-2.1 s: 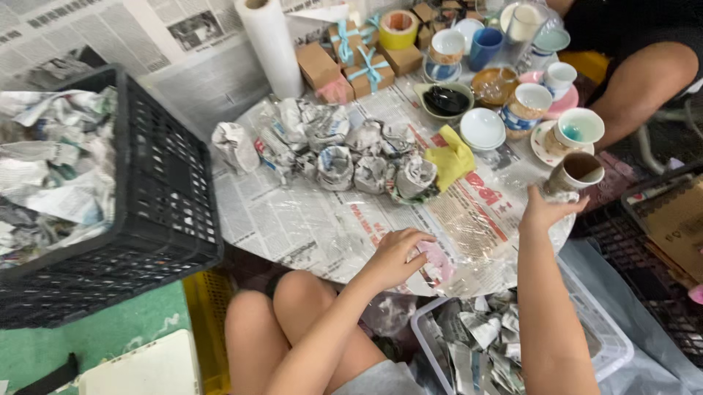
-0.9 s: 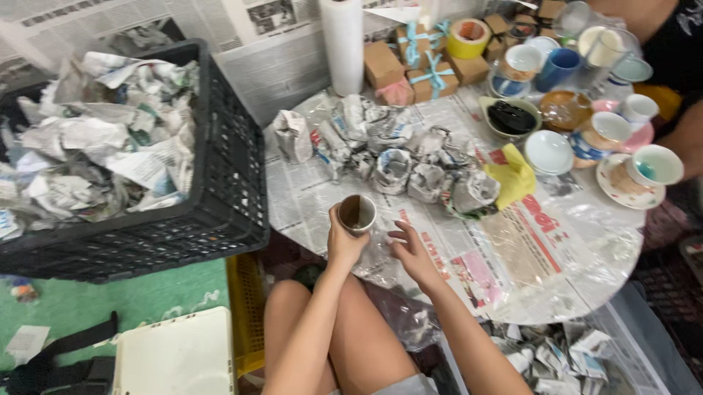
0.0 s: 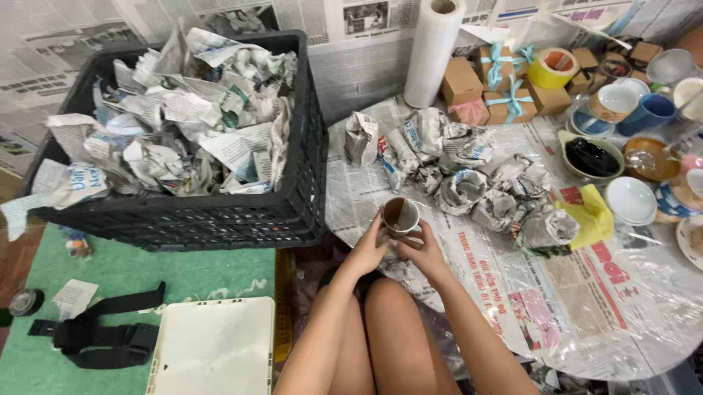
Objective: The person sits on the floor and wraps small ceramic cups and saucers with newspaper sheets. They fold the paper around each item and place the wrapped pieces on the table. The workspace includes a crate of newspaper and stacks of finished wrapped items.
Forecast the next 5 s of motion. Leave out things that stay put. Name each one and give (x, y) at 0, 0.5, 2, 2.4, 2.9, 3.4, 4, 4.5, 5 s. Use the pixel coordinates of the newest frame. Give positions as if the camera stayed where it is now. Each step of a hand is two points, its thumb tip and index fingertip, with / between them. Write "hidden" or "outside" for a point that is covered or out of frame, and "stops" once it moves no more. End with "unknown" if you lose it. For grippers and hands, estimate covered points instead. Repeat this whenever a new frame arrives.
brown ceramic cup: (400, 217) (387, 211) stops
small newspaper sheet with a blue word: hidden hidden (216, 171) (183, 129) (310, 252) (364, 313) (326, 223) (250, 132) hidden
newspaper piece with light blue patch: (242, 150) (242, 150) (242, 150) (242, 150) (242, 150) (242, 150) (242, 150) (235, 167) (149, 132)
left hand: (388, 243)/(382, 206) (382, 242)/(359, 214) (187, 163)/(188, 155) (119, 139)/(123, 135) (240, 280)/(232, 257) (315, 329)/(312, 309) (257, 269)/(276, 250) (231, 157)/(220, 158) (131, 156)/(123, 148)
right hand: (398, 243)/(414, 216) (392, 239)/(401, 212) (240, 171)/(245, 152) (262, 132)/(259, 124) (385, 248)/(371, 247) (434, 294)/(414, 294) (327, 235)/(316, 205) (255, 160)/(274, 125) (265, 165)/(266, 143)

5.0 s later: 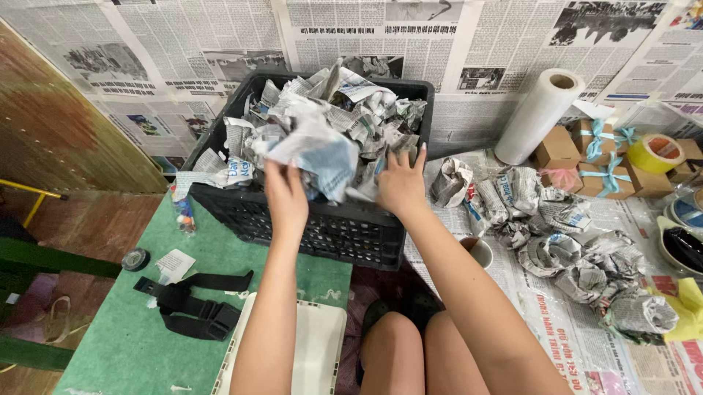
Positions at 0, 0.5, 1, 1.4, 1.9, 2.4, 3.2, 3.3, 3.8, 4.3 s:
newspaper piece with light blue patch: (311, 150) (395, 238) (451, 312) (473, 326) (461, 338) (462, 343) (437, 150) (409, 122) (377, 138) (373, 128)
newspaper sheet with blue headline and photo: hidden hidden hidden hidden hidden hidden hidden hidden (358, 179) (338, 176)
left hand: (293, 166)/(286, 159) (388, 281)/(392, 272) (459, 384)/(461, 342) (484, 374)/(484, 337) (429, 326)/(401, 315) (432, 336)/(418, 322) (355, 280)/(362, 260) (343, 241)/(342, 222) (354, 193)/(345, 183) (302, 174)/(310, 160)
right hand: (380, 193)/(383, 175) (451, 239)/(446, 215) (499, 303)/(459, 302) (499, 336)/(479, 332) (516, 352)/(503, 338) (490, 354)/(495, 334) (455, 214)/(445, 184) (413, 190)/(409, 151) (394, 188)/(381, 154) (374, 170)/(375, 149)

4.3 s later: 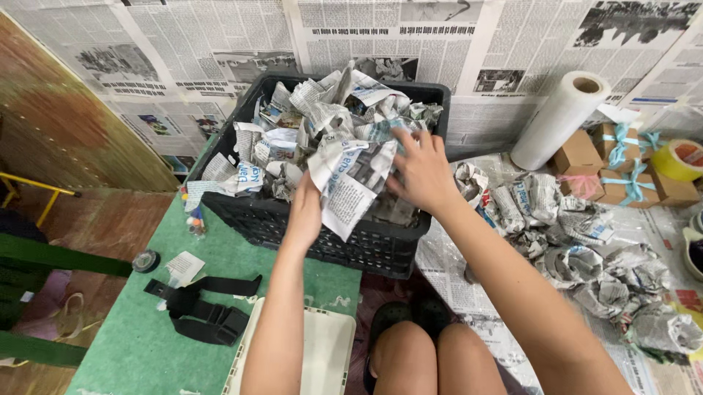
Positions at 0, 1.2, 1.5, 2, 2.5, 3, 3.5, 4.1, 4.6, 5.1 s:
brown ceramic cup: (497, 280) (497, 280) (497, 280) (497, 280) (497, 280) (511, 285) outside outside outside outside
newspaper sheet with blue headline and photo: (349, 181) (442, 327) (457, 355) (465, 383) (463, 394) outside outside outside outside (453, 369)
left hand: (312, 178)/(320, 163) (416, 321)/(413, 307) (421, 352)/(419, 338) (422, 380)/(391, 340) outside outside/(504, 394) outside/(479, 368) (420, 393)/(409, 386) outside/(437, 354) (452, 366)/(448, 348)
right hand: (387, 176)/(389, 154) (486, 367)/(485, 348) (508, 382)/(505, 382) (520, 379)/(524, 367) (508, 336)/(528, 314) (497, 291)/(511, 285) (525, 394)/(519, 359) outside/(521, 369) outside/(521, 379) outside/(540, 384)

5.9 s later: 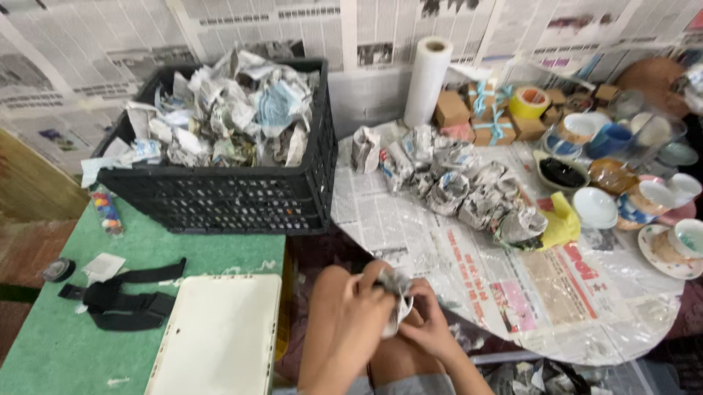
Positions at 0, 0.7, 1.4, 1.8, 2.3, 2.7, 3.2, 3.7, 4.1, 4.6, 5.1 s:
brown ceramic cup: (400, 307) (393, 301) (386, 282) (345, 246) (346, 230) (348, 238) (354, 240) (369, 232) (362, 229) (393, 197) (404, 206)
newspaper sheet with blue headline and photo: (393, 294) (390, 295) (389, 280) (348, 246) (349, 232) (351, 238) (357, 239) (378, 227) (370, 226) (396, 197) (407, 206)
crumpled newspaper scrap: hidden hidden hidden (227, 105) (214, 82) (186, 67) (194, 82) (190, 93) (190, 93) hidden hidden
left hand: (393, 310)/(392, 301) (392, 288)/(389, 276) (371, 273)/(369, 254) (256, 161)/(250, 147) (241, 115)/(225, 100) (196, 91)/(168, 79) (201, 105)/(155, 81) (257, 161)/(254, 153) (255, 159)/(247, 149) (251, 129)/(258, 125) (292, 164)/(302, 131)
right hand: (397, 323)/(408, 293) (394, 324)/(406, 283) (379, 304)/(405, 264) (334, 261)/(364, 219) (334, 246)/(363, 211) (335, 251)/(359, 218) (341, 255)/(366, 223) (359, 245)/(375, 225) (353, 238)/(371, 217) (380, 208)/(403, 187) (389, 215)/(413, 197)

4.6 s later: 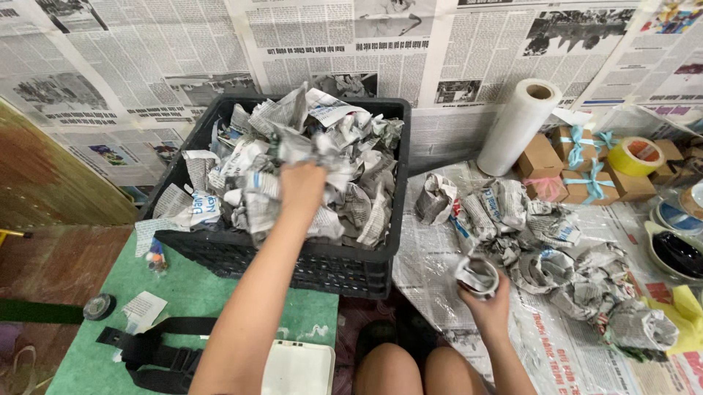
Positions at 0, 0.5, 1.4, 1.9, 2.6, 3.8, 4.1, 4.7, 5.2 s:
brown ceramic cup: (477, 278) (485, 285) (489, 296) stops
newspaper sheet with blue headline and photo: (476, 273) (485, 280) hidden hidden hidden (507, 319) stops
large wrinkled newspaper sheet: hidden hidden hidden (345, 220) (416, 314) outside outside (433, 384) (439, 386)
left hand: (314, 178)/(322, 173) (360, 229)/(376, 190) (308, 186)/(290, 189) (308, 184)/(285, 156) (377, 307)/(370, 283) outside outside outside/(421, 389) outside/(392, 394)
right hand: (459, 289)/(489, 266) (465, 293)/(496, 274) (370, 205)/(369, 190) (353, 229)/(349, 214) (493, 286)/(472, 274) outside outside outside outside

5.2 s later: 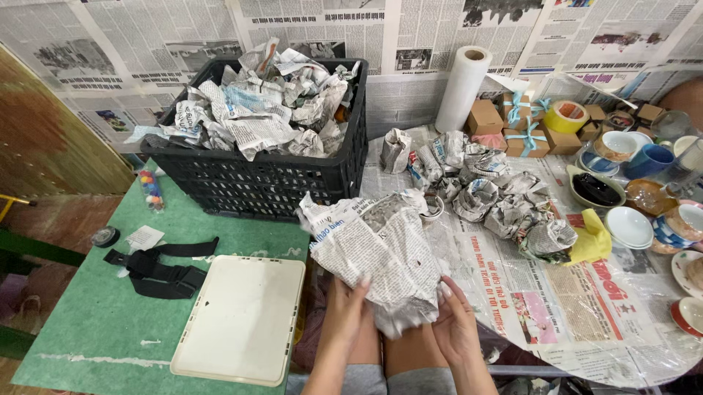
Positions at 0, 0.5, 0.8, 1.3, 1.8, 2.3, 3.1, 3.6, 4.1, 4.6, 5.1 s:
brown ceramic cup: (432, 208) (432, 208) (432, 208) (432, 208) (432, 208) (432, 208) (432, 208) (432, 208) (426, 211) (430, 244) (418, 305)
newspaper sheet with blue headline and photo: (432, 204) (432, 204) (432, 204) (432, 204) (432, 204) (432, 204) (432, 204) (432, 204) (426, 200) (444, 234) (429, 282)
large wrinkled newspaper sheet: (377, 256) (387, 280) (392, 282) (379, 271) (369, 346) (380, 286) (370, 303) (381, 294) (381, 299) (384, 300) (372, 305)
left hand: (365, 279)/(343, 267) (367, 289)/(339, 274) (374, 292)/(358, 269) (325, 283)/(311, 277) (358, 309)/(349, 306) (322, 288)/(322, 289) (410, 304)/(398, 279) (433, 314)/(420, 283) (434, 328)/(417, 285) (436, 327)/(419, 281) (399, 309)/(389, 269)
right hand: (449, 293)/(444, 280) (450, 307)/(441, 289) (433, 317)/(426, 311) (448, 309)/(444, 312) (444, 324)/(446, 329) (451, 283)/(452, 287) (417, 271)/(418, 266) (431, 238)/(446, 225) (415, 221)/(434, 197) (429, 264)/(444, 245) (424, 291)/(433, 276)

